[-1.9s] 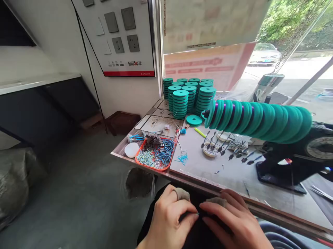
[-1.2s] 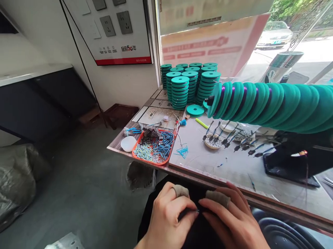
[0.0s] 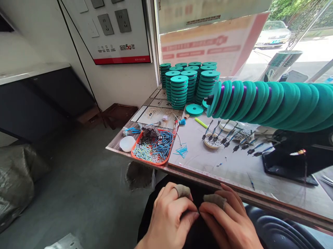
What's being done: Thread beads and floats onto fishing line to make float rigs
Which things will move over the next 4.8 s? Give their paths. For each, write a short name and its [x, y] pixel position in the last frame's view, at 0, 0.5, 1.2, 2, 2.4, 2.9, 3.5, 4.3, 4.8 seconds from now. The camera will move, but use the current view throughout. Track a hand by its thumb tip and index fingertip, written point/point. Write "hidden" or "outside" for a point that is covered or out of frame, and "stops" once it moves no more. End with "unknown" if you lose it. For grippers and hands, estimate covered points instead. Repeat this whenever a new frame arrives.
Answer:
left hand: [194, 213]/[198, 216] [193, 213]/[198, 217] [193, 211]/[198, 218] [193, 211]/[198, 219] [192, 211]/[197, 219] [199, 207]/[198, 195] [218, 197]/[215, 199] [217, 197]/[217, 201] [214, 192]/[217, 196]
right hand: [206, 209]/[201, 211] [205, 208]/[199, 212] [205, 207]/[198, 211] [205, 207]/[199, 212] [205, 208]/[198, 213] [215, 204]/[213, 202] [239, 185]/[232, 177] [235, 159]/[225, 156] [241, 164]/[229, 164]

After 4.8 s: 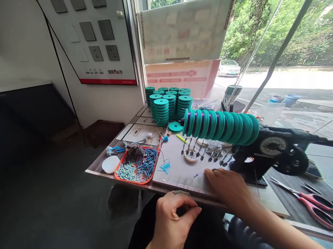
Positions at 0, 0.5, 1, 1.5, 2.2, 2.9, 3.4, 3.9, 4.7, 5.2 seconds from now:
thin blue rig tube: hidden hidden hidden hidden hidden hidden hidden hidden [177, 209] [179, 218]
left hand: [196, 208]/[198, 211] [198, 204]/[205, 205] [197, 214]/[200, 217] [197, 216]/[198, 222] [196, 215]/[197, 223] [195, 214]/[194, 222] [194, 214]/[195, 224] [193, 214]/[195, 223] [174, 204]/[170, 201] [177, 214]/[177, 226]
right hand: [217, 177]/[209, 178] [212, 204]/[206, 211] [205, 213]/[203, 217] [203, 218]/[202, 224] [202, 219]/[201, 224] [203, 220]/[201, 226] [203, 220]/[201, 228] [207, 213]/[204, 217] [180, 215]/[176, 201] [193, 215]/[183, 217]

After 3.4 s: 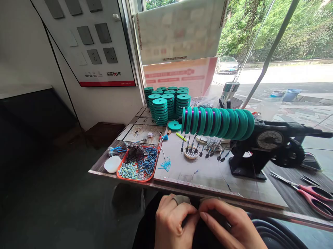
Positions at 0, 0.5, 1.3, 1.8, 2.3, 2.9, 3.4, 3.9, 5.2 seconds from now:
thin blue rig tube: hidden hidden [178, 204] [179, 212] hidden hidden hidden hidden hidden
left hand: [194, 208]/[195, 218] [193, 208]/[196, 217] [175, 199]/[170, 196] [177, 208]/[178, 220] [180, 217]/[182, 224] [179, 225]/[181, 224] [179, 224]/[181, 223] [180, 222]/[182, 224] [178, 226]/[180, 231]
right hand: [202, 214]/[201, 221] [206, 206]/[204, 211] [181, 209]/[176, 197] [193, 209]/[184, 211] [189, 216]/[185, 221] [189, 217]/[187, 228] [189, 217]/[185, 228] [189, 218]/[184, 230] [190, 221]/[184, 234]

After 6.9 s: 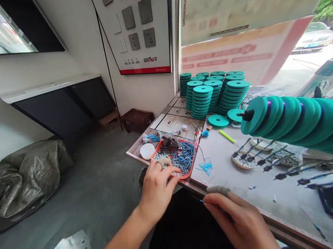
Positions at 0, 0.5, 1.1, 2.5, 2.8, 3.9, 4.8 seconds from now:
small pale green bead: hidden hidden [188, 184] [198, 192] [203, 196] hidden hidden
left hand: [179, 177]/[182, 175] [178, 166]/[180, 172] [189, 181]/[184, 179] [199, 193]/[194, 189] [201, 196]/[200, 195] [204, 197]/[207, 189] [206, 189]/[212, 193]
right hand: [210, 204]/[204, 206] [210, 200]/[205, 204] [210, 201]/[206, 206] [214, 207]/[210, 212] [214, 206]/[208, 209] [222, 188]/[218, 196] [218, 192]/[217, 201]

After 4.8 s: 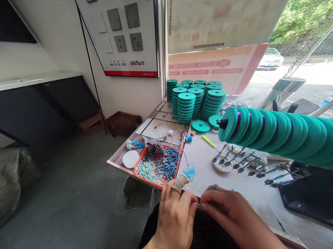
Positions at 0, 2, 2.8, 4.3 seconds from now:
left hand: [189, 200]/[196, 203] [198, 235]/[198, 232] [193, 230]/[198, 225] [179, 214]/[191, 192]
right hand: [201, 201]/[200, 211] [214, 238]/[202, 236] [210, 204]/[204, 204] [245, 204]/[243, 218]

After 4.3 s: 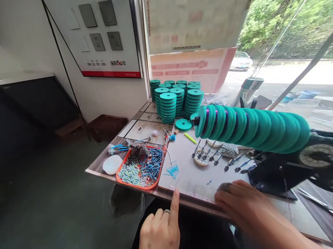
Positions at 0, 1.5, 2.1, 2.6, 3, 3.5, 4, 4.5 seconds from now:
right hand: [221, 195]/[220, 209] [219, 211]/[214, 216] [220, 207]/[213, 209] [216, 208]/[216, 214] [217, 209]/[217, 217] [217, 211]/[211, 211] [220, 209]/[216, 215] [216, 208]/[210, 208]

